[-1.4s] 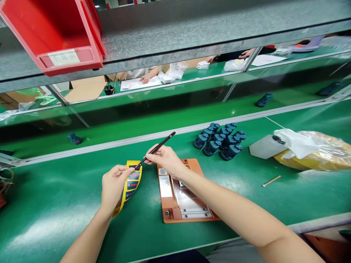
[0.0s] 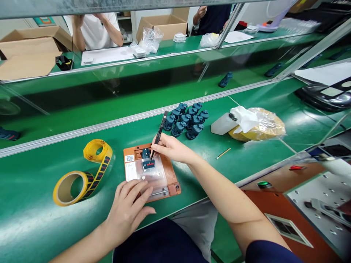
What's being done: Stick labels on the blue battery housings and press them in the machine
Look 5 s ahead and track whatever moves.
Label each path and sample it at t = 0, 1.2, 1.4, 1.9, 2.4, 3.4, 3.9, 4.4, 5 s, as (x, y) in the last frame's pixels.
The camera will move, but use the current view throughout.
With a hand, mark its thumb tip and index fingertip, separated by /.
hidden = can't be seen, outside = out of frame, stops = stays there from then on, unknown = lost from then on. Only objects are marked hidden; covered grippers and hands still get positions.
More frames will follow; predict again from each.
black tweezers: (159, 137) (154, 135) (153, 135) (151, 135) (151, 135) (184, 152) (188, 154) stops
clear hinged jig cover: (150, 174) (150, 174) (150, 174) (150, 174) (150, 174) (162, 223) (160, 219) stops
left hand: (150, 204)/(153, 189) (148, 199)/(153, 187) (151, 196)/(154, 182) (152, 197)/(154, 176) (150, 198)/(156, 174) (157, 237)/(172, 237) (149, 213)/(163, 204) (147, 215)/(164, 207) (132, 195)/(137, 188)
right hand: (150, 146)/(153, 146) (147, 147)/(151, 146) (145, 147)/(151, 146) (143, 147)/(150, 146) (144, 147)/(150, 145) (190, 154)/(185, 147) (157, 173)/(147, 170) (155, 168)/(148, 170) (145, 177)/(151, 160)

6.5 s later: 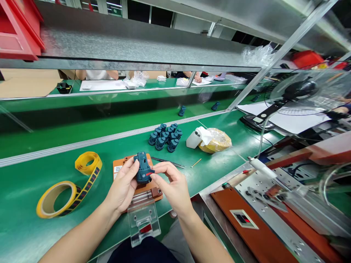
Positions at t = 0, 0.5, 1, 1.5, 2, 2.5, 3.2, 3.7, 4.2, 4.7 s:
blue battery housing: (143, 167) (136, 158) (136, 166) (136, 166) (136, 166) (136, 165) (138, 162) (139, 159) stops
dark label with red lettering: (147, 173) (155, 170) (147, 171) (147, 171) (147, 170) (147, 170) (149, 168) (147, 167) (143, 167) (143, 166)
left hand: (139, 159)/(144, 155) (130, 149)/(131, 147) (135, 156)/(136, 153) (134, 157)/(137, 154) (135, 157)/(136, 153) (135, 156)/(137, 154) (146, 167)/(141, 153) (146, 165)/(141, 150) (141, 164)/(139, 149) (141, 163)/(141, 148)
right hand: (151, 172)/(152, 173) (154, 175)/(161, 177) (143, 169)/(151, 173) (142, 170)/(150, 172) (143, 169)/(150, 172) (143, 168)/(151, 172) (145, 167)/(152, 170) (154, 161)/(153, 167) (152, 165)/(153, 166) (150, 164)/(152, 166)

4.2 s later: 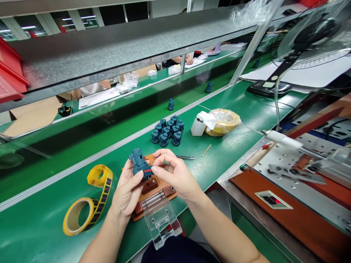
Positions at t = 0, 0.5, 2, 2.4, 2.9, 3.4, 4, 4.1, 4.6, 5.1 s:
blue battery housing: (140, 164) (142, 163) (144, 165) (144, 166) (138, 165) (143, 171) (143, 171) (143, 171) (144, 169) (150, 165)
dark label with red lettering: (146, 171) (146, 171) hidden hidden hidden hidden hidden hidden hidden (154, 171)
left hand: (143, 169)/(139, 154) (142, 168)/(140, 153) (149, 171)/(145, 155) (150, 170)/(146, 158) (142, 168)/(121, 148) (147, 174)/(145, 169) (145, 169)/(145, 169) (146, 169)/(146, 170) (147, 165)/(137, 156) (159, 170)/(151, 158)
right hand: (152, 168)/(155, 168) (150, 168)/(154, 169) (148, 169)/(153, 171) (150, 166)/(153, 170) (143, 178)/(144, 159) (148, 181)/(145, 163) (148, 180)/(146, 163) (148, 180)/(146, 162) (151, 178)/(151, 163) (158, 175)/(158, 163)

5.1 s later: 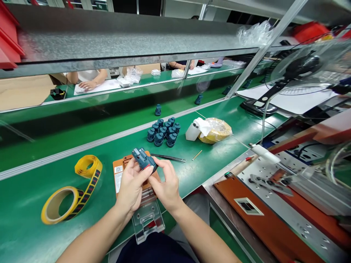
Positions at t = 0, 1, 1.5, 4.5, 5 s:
blue battery housing: (144, 161) (177, 163) (271, 203) hidden hidden
dark label with red lettering: (148, 167) (181, 169) hidden hidden hidden
left hand: (153, 166)/(145, 154) (175, 162)/(181, 161) (317, 236)/(278, 201) unknown
right hand: (150, 172)/(152, 159) (173, 177)/(184, 166) (252, 222)/(291, 218) unknown

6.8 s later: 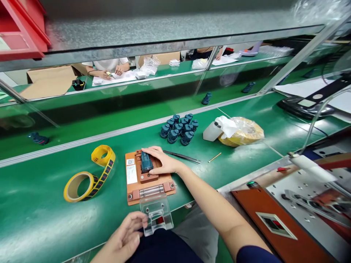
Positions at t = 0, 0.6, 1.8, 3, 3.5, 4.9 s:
black tweezers: (182, 156) (179, 155) (187, 154) (120, 137) (156, 137) (157, 141)
yellow roll of labels: (89, 178) (89, 178) (97, 174) (84, 188) (87, 185) (84, 183)
clear hinged jig cover: (156, 214) (150, 176) stops
dark label with red lettering: hidden hidden hidden (104, 157) (144, 159) (148, 167)
left hand: (136, 234)/(145, 218) (132, 169)/(143, 170) (116, 144)/(114, 143) (99, 157)/(99, 157) (110, 149)/(100, 145) (149, 196)/(150, 182)
right hand: (150, 176)/(142, 151) (182, 159)/(183, 154) (189, 157)/(189, 154) (110, 144)/(115, 143) (147, 145)/(151, 145) (150, 152)/(154, 151)

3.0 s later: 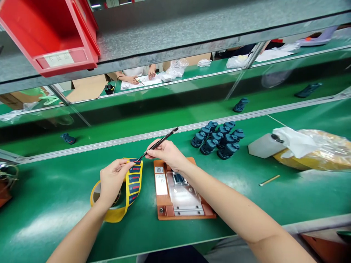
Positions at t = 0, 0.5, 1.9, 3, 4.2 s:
black tweezers: (156, 145) (200, 148) (199, 153) (201, 155) (225, 169)
dark label with red lettering: (134, 161) (177, 170) (180, 180) stops
left hand: (132, 162)/(130, 162) (139, 154)/(129, 148) (184, 216)/(186, 199) (185, 213)/(187, 197) (186, 207)/(183, 183)
right hand: (146, 152)/(149, 150) (187, 157)/(189, 157) (188, 164)/(190, 163) (189, 165)/(191, 164) (229, 179)/(226, 177)

